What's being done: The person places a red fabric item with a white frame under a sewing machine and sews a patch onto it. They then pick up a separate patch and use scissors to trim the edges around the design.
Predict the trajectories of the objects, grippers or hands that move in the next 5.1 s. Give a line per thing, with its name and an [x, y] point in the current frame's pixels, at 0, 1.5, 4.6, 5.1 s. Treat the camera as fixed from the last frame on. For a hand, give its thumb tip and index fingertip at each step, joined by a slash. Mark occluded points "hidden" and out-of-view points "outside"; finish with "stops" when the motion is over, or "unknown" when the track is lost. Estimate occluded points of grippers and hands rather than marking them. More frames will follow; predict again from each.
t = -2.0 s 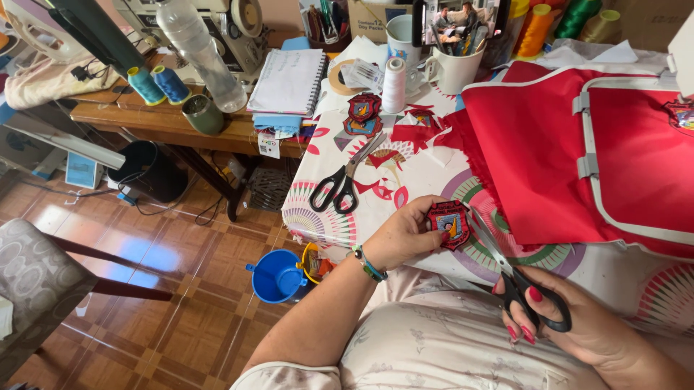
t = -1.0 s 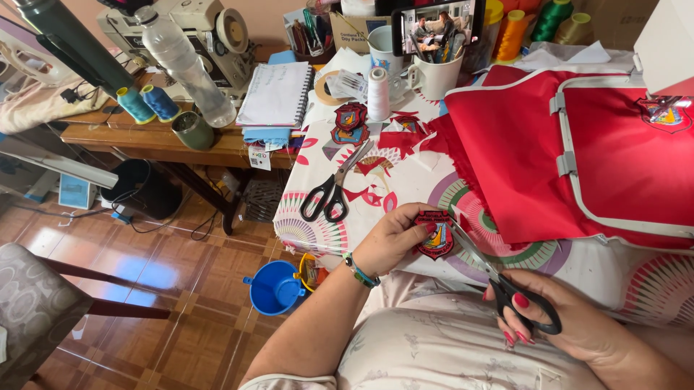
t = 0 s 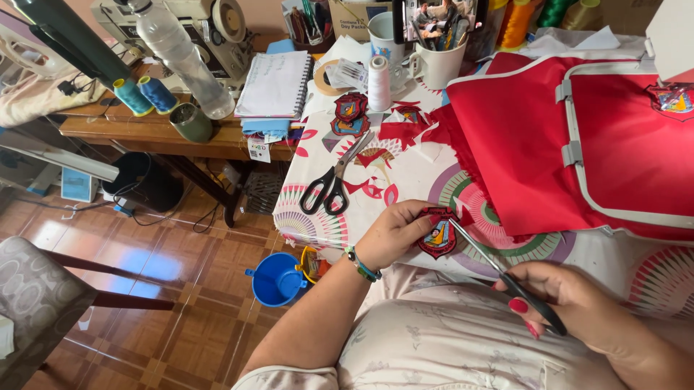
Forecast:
red embroidered shield patch: [437, 233] [434, 238] [469, 245] [487, 277]
black-handled scissors: [510, 282] [509, 278] [506, 248] [506, 248]
left hand: [434, 219]/[449, 214] [436, 221]/[452, 224] [473, 255]/[466, 233] [491, 290]/[480, 292]
right hand: [518, 314]/[497, 287] [521, 307]/[512, 273] unknown

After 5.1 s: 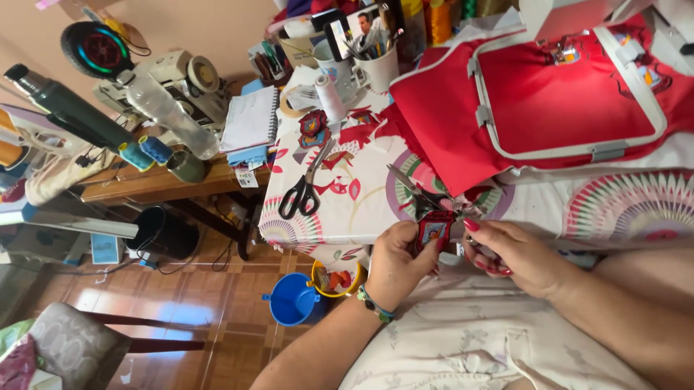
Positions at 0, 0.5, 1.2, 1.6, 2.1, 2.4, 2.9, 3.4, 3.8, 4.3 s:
red embroidered shield patch: [433, 232] [438, 238] [394, 217] [387, 219] [366, 225] [368, 219] [374, 215] [377, 218] [389, 224] [393, 226]
black-handled scissors: [420, 196] [420, 196] [420, 196] [420, 196] [428, 219] [443, 203] [434, 249] [415, 259] [405, 260] [403, 261]
purple lighter: [485, 251] [491, 262] [548, 204] [581, 193] stops
left hand: [438, 242]/[429, 246] [445, 249]/[439, 254] [395, 223]/[398, 229] [389, 226]/[392, 220] [367, 232]/[369, 233] [366, 228]/[366, 233] [373, 220]/[381, 212] [376, 224]/[383, 211] [390, 228]/[397, 224] [392, 232]/[399, 224]
right hand: [470, 222]/[466, 255] [474, 232]/[470, 263] [536, 217]/[541, 199] [461, 236]/[452, 224] [454, 246]/[449, 210] [478, 231]/[465, 193] [468, 272]/[456, 245] [442, 280]/[435, 261] [437, 274]/[425, 264] [436, 277]/[425, 270]

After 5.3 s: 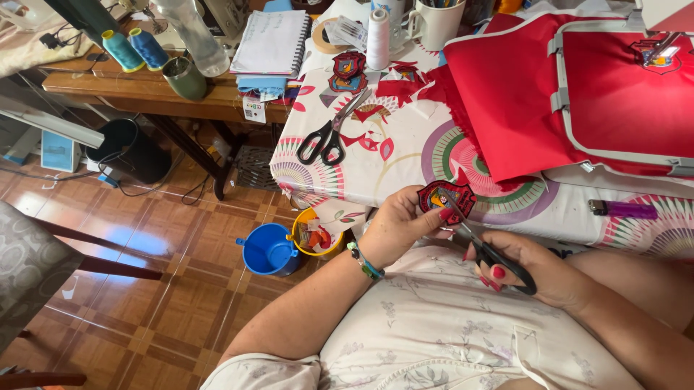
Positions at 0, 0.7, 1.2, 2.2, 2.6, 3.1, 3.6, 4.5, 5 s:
red embroidered shield patch: [446, 202] [447, 203] [443, 204] [443, 205] [443, 205] [447, 206] [449, 215] [454, 214] [450, 224]
left hand: [445, 211]/[449, 205] [448, 219]/[452, 210] [453, 221]/[458, 209] [454, 220]/[456, 214] [461, 219]/[454, 209] [457, 215]/[455, 207] [464, 223]/[464, 225] [467, 214]/[468, 218] [458, 219]/[461, 222]
right hand: [490, 268]/[469, 260] [489, 268]/[468, 260] [492, 267]/[466, 256] [485, 268]/[465, 251] [479, 266]/[461, 242] [479, 267]/[465, 245] [483, 268]/[464, 250] [482, 262]/[466, 243] [484, 268]/[468, 249]

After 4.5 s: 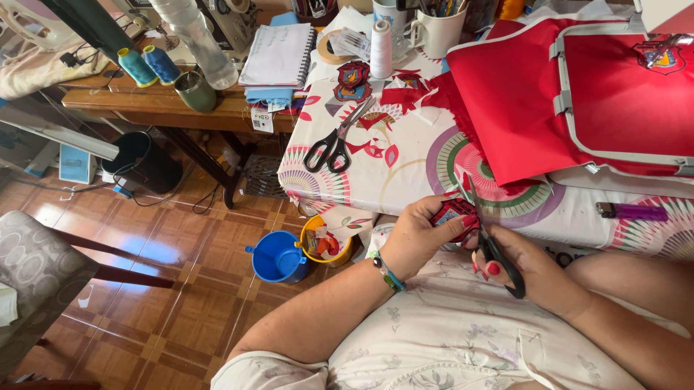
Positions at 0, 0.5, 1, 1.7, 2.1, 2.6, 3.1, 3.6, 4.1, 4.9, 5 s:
red embroidered shield patch: [455, 219] [452, 228] [456, 240] [464, 238] [468, 236] [470, 237] [472, 237] [476, 260] [478, 265] [477, 244] [478, 247]
black-handled scissors: [487, 242] [488, 245] [491, 247] [490, 246] [494, 244] [497, 245] [497, 246] [524, 228] [518, 238] [541, 227] [546, 225]
left hand: [469, 218]/[470, 222] [460, 223]/[463, 226] [464, 225]/[467, 225] [469, 217]/[470, 220] [471, 216]/[470, 221] [473, 218]/[472, 221] [472, 217]/[473, 217] [478, 257]/[472, 223] [484, 261]/[474, 229] [481, 242]/[486, 227] [478, 242]/[493, 223]
right hand: [486, 266]/[470, 248] [488, 272]/[472, 253] [489, 275]/[475, 244] [491, 265]/[471, 249] [492, 264]/[472, 244] [484, 264]/[474, 231] [482, 261]/[472, 232] [499, 259]/[502, 221] [494, 266]/[496, 236] [509, 258]/[516, 225] [513, 253]/[520, 222]

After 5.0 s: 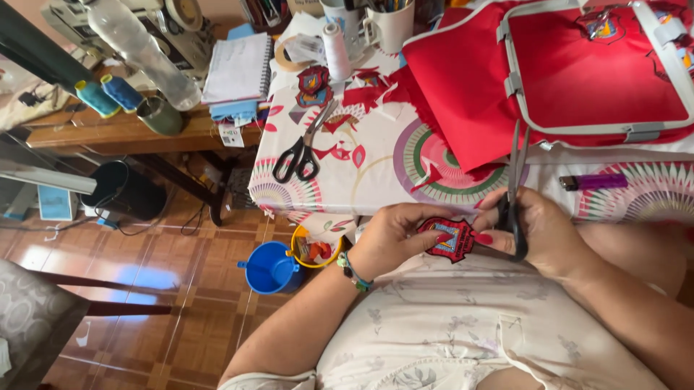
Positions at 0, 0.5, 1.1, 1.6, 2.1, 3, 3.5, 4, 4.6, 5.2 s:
red embroidered shield patch: [447, 238] [434, 199] [417, 195] [418, 197] [419, 196] [422, 209] [425, 216] [428, 225] [430, 226] [438, 229]
black-handled scissors: [510, 208] [497, 201] [467, 237] stops
left hand: [443, 235]/[456, 214] [439, 213]/[447, 204] [424, 209]/[433, 196] [426, 211]/[434, 199] [427, 209]/[435, 201] [435, 211]/[430, 205] [433, 213]/[433, 203] [435, 214]/[438, 213] [436, 210]/[438, 215] [437, 212]/[436, 220]
right hand: [482, 239]/[486, 208] [473, 230]/[475, 207] [462, 261]/[454, 249] [461, 256]/[456, 251] [459, 256]/[449, 247] [461, 257]/[452, 250] [461, 255]/[452, 247] [462, 262]/[454, 252] stops

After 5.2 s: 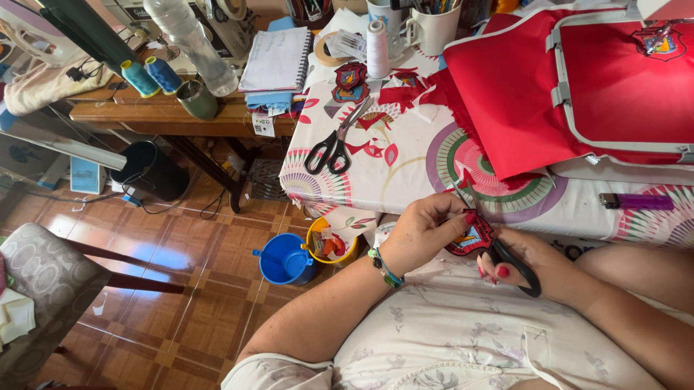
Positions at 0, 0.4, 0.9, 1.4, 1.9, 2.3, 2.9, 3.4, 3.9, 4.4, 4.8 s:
red embroidered shield patch: [468, 234] [473, 234] [475, 233] [474, 232] [457, 227] [444, 224] [460, 225] [461, 209] [472, 216] [476, 212] [484, 222]
black-handled scissors: [497, 246] [496, 247] [498, 244] [500, 243] [494, 215] [464, 184] [464, 170] stops
purple lighter: [638, 202] [638, 202] [638, 202] [638, 202] [638, 202] [638, 202] [638, 202] [618, 201] [637, 201] [539, 252] [516, 256]
left hand: [470, 217]/[467, 225] [471, 218]/[472, 224] [471, 215]/[476, 222] [470, 215]/[475, 220] [453, 214]/[460, 212] [443, 214]/[447, 199] [460, 229]/[460, 207] [445, 213]/[451, 213] [458, 218]/[460, 222] [463, 215]/[460, 224] [473, 221]/[471, 229]
right hand: [497, 268]/[481, 257] [492, 261]/[476, 250] [492, 258]/[474, 245] [486, 256]/[485, 250] [491, 243]/[492, 210] [485, 208]/[491, 195] [485, 229]/[477, 217] [623, 212]/[620, 183] [648, 216]/[635, 191] [548, 241]/[520, 253] [505, 237]/[506, 255]

